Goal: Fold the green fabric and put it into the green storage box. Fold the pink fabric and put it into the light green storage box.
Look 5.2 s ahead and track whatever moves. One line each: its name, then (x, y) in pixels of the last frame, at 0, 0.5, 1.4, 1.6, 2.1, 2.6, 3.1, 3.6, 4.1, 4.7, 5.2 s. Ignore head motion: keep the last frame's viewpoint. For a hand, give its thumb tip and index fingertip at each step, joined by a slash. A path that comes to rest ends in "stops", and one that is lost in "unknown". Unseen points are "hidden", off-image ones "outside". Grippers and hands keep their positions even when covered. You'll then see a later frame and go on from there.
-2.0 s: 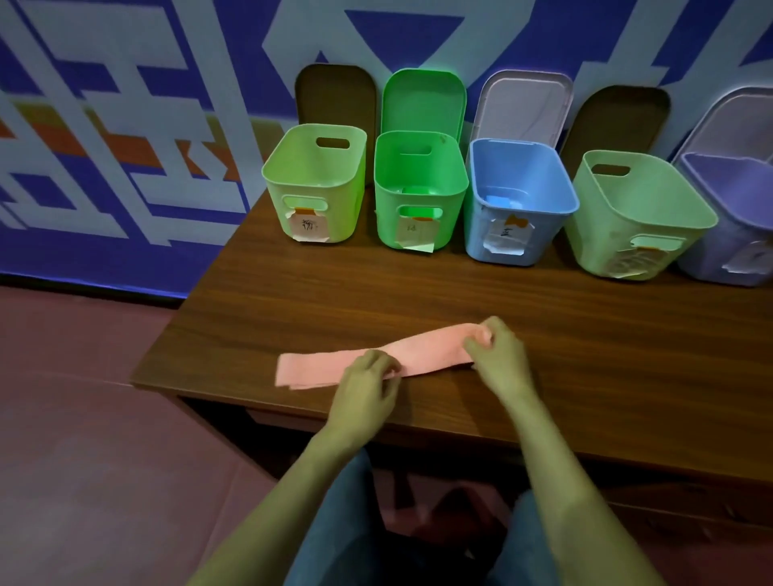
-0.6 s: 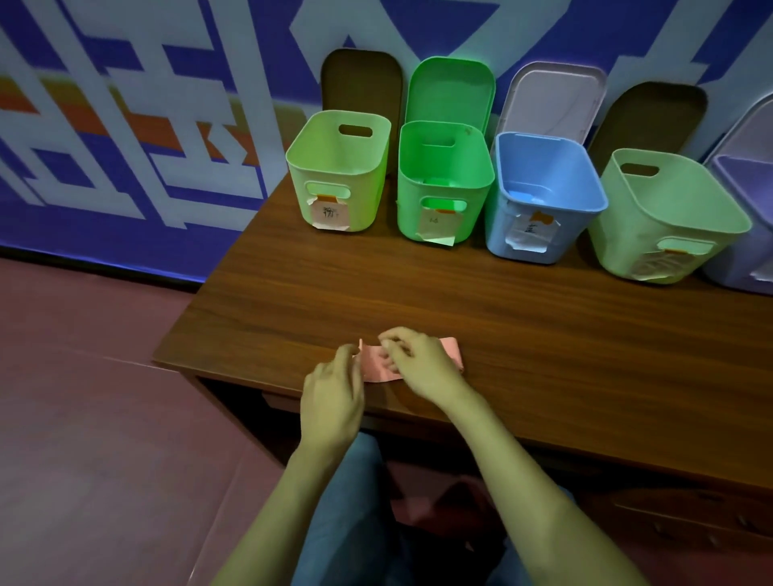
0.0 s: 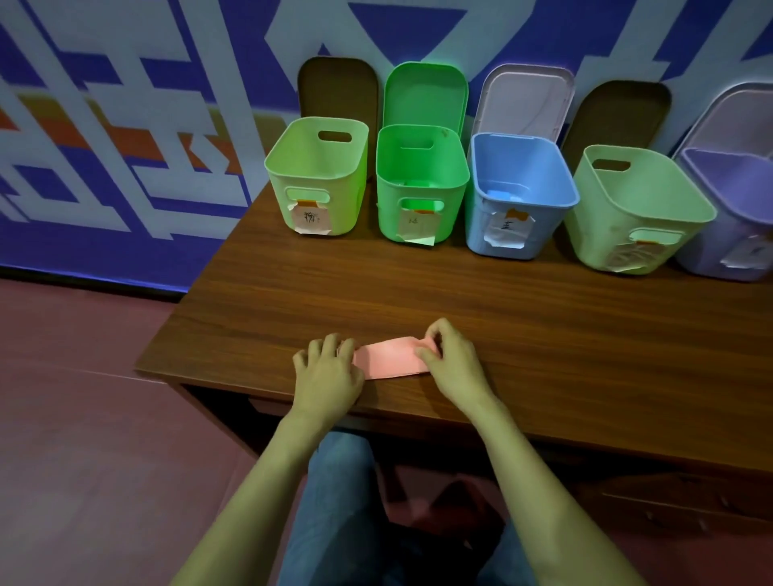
pink fabric strip: (393, 358) (437, 317) (344, 122) (332, 148) (334, 210) (330, 189) (326, 192) (326, 192) (326, 192) hidden hidden
brown lid: (338, 92) (338, 92) (338, 92) (338, 92) (338, 92) (338, 92) (338, 92) (338, 92) (315, 73) (316, 132) (315, 137)
left hand: (352, 363)/(352, 338) (416, 345)/(415, 335) (334, 135)/(328, 110) (320, 151)/(326, 144) (331, 197)/(332, 203) (323, 164)/(321, 169) (290, 108)/(290, 101) (297, 78)/(304, 79) (260, 65)/(268, 55) (268, 147)/(280, 146) (255, 140)/(264, 147)
right hand: (420, 347)/(427, 345) (475, 315)/(466, 302) (352, 70)/(344, 61) (325, 111)/(321, 107) (328, 169)/(324, 171) (335, 141)/(325, 140) (352, 105)/(352, 89) (358, 77)/(367, 61) (354, 64)/(347, 53) (348, 160)/(334, 138) (330, 157)/(331, 145)

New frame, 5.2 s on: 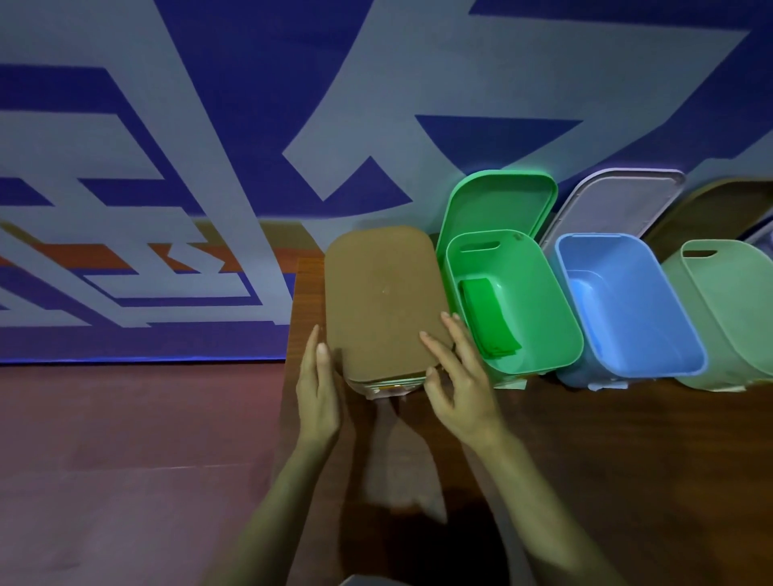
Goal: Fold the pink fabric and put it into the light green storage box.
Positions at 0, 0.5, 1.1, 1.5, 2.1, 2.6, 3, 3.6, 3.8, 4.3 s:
brown lid: (386, 302) (391, 306) (387, 304) (382, 301) (383, 301) (391, 300) (376, 316) (372, 313) (370, 307) (377, 314)
left hand: (323, 343)/(319, 324) (350, 337)/(325, 311) (342, 327)/(329, 312) (338, 321)/(323, 307) (327, 318)/(325, 310) (335, 304)/(335, 304) (322, 317)/(323, 308) (320, 310)/(326, 279) (349, 306)/(338, 275) (352, 309)/(329, 277)
right hand: (433, 364)/(423, 332) (427, 370)/(425, 345) (435, 341)/(450, 315) (428, 336)/(438, 314) (430, 331)/(439, 306) (446, 320)/(452, 300) (422, 324)/(435, 300) (400, 315)/(396, 286) (377, 285)/(394, 255) (351, 264)/(344, 238)

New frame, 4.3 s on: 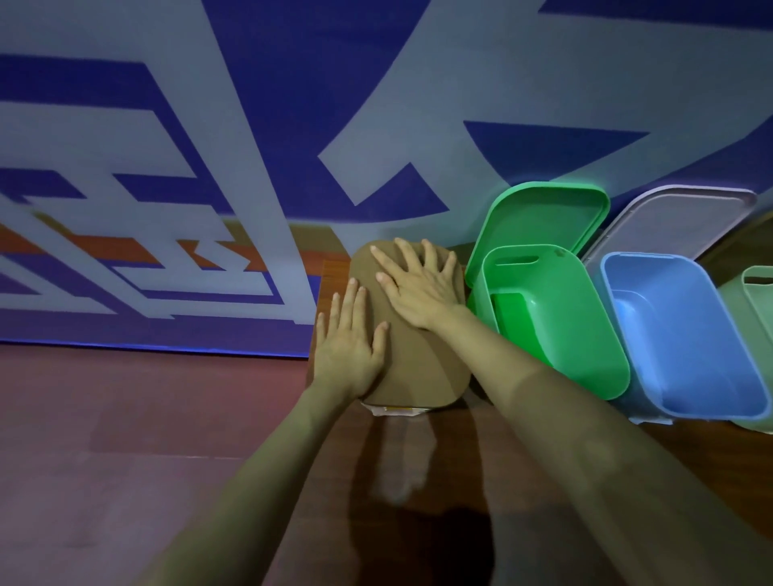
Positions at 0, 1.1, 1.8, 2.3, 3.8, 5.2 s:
brown lid: (406, 329) (398, 307) stops
green lid: (541, 217) (541, 217) (540, 214) (576, 223) (558, 330) (532, 318)
left hand: (382, 324)/(358, 287) (456, 304)/(448, 286) (479, 277)/(475, 262) (498, 285)/(487, 248) (534, 364)/(510, 335) (518, 344)/(512, 323)
right hand: (382, 274)/(376, 246) (515, 269)/(512, 251) (602, 212)/(604, 192) (657, 221)/(650, 210) (640, 396)/(632, 386) (546, 286)/(561, 257)

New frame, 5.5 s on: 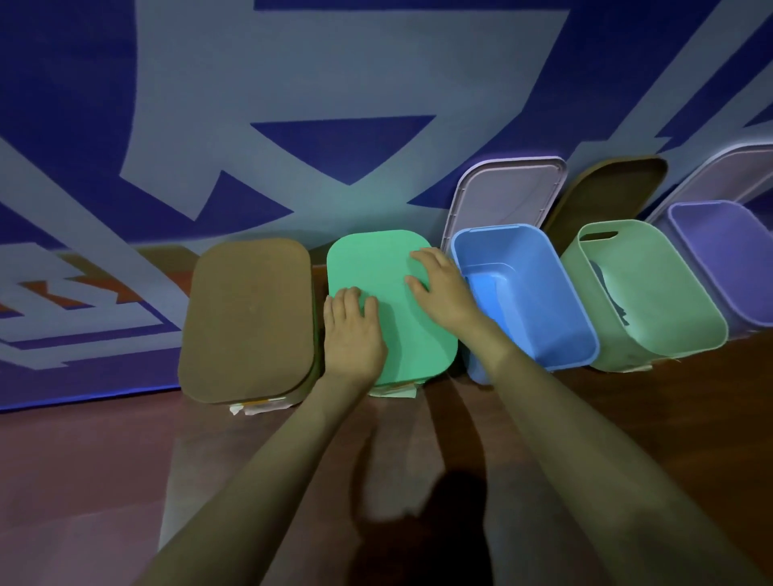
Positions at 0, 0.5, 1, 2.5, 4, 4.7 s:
pale lilac lid: (505, 195) (511, 192) (507, 199) (534, 297) (524, 301) (538, 300)
left hand: (366, 329)/(365, 322) (465, 241)/(456, 223) (465, 257)/(459, 252) (501, 352)/(497, 339) (507, 316)/(479, 304) (616, 209)/(596, 194)
right hand: (411, 275)/(414, 253) (558, 195)/(557, 161) (543, 177)/(539, 169) (569, 339)/(566, 315) (573, 307)/(558, 312) (686, 210)/(682, 177)

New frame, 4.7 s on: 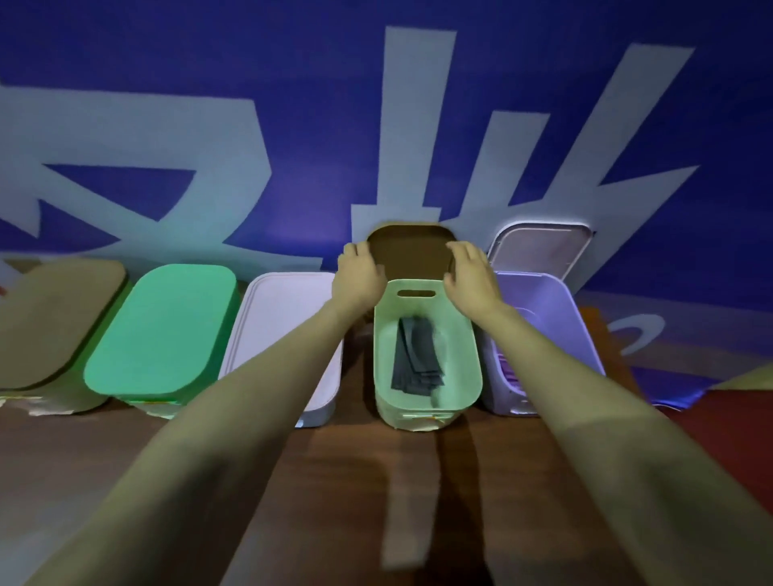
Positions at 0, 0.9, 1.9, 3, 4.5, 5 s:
brown lid: (411, 251) (431, 278) (427, 343) (415, 332) stops
pale lilac lid: (540, 250) (540, 250) (540, 250) (540, 250) (561, 266) (545, 336)
left hand: (374, 265)/(367, 250) (383, 286)/(387, 279) (396, 391)/(397, 381) (410, 352)/(407, 331) (520, 263)/(520, 261) (530, 388)/(524, 385)
right hand: (451, 273)/(452, 244) (487, 276)/(484, 271) (462, 400)/(472, 379) (458, 375)/(462, 369) (626, 271)/(609, 259) (603, 390)/(590, 377)

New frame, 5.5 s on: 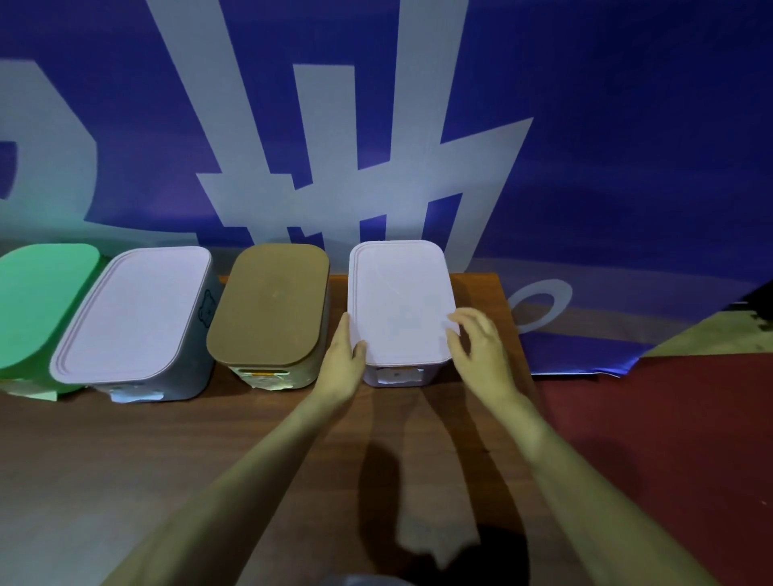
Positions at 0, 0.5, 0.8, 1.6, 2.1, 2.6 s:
left hand: (361, 340)/(348, 311) (367, 333)/(350, 302) (383, 301)/(363, 273) (389, 297)/(374, 279) (394, 293)/(379, 269) (396, 291)/(378, 263)
right hand: (451, 329)/(449, 315) (449, 335)/(457, 310) (449, 336)/(455, 310) (440, 260)/(441, 248) (430, 239)/(432, 262) (411, 263)/(415, 247)

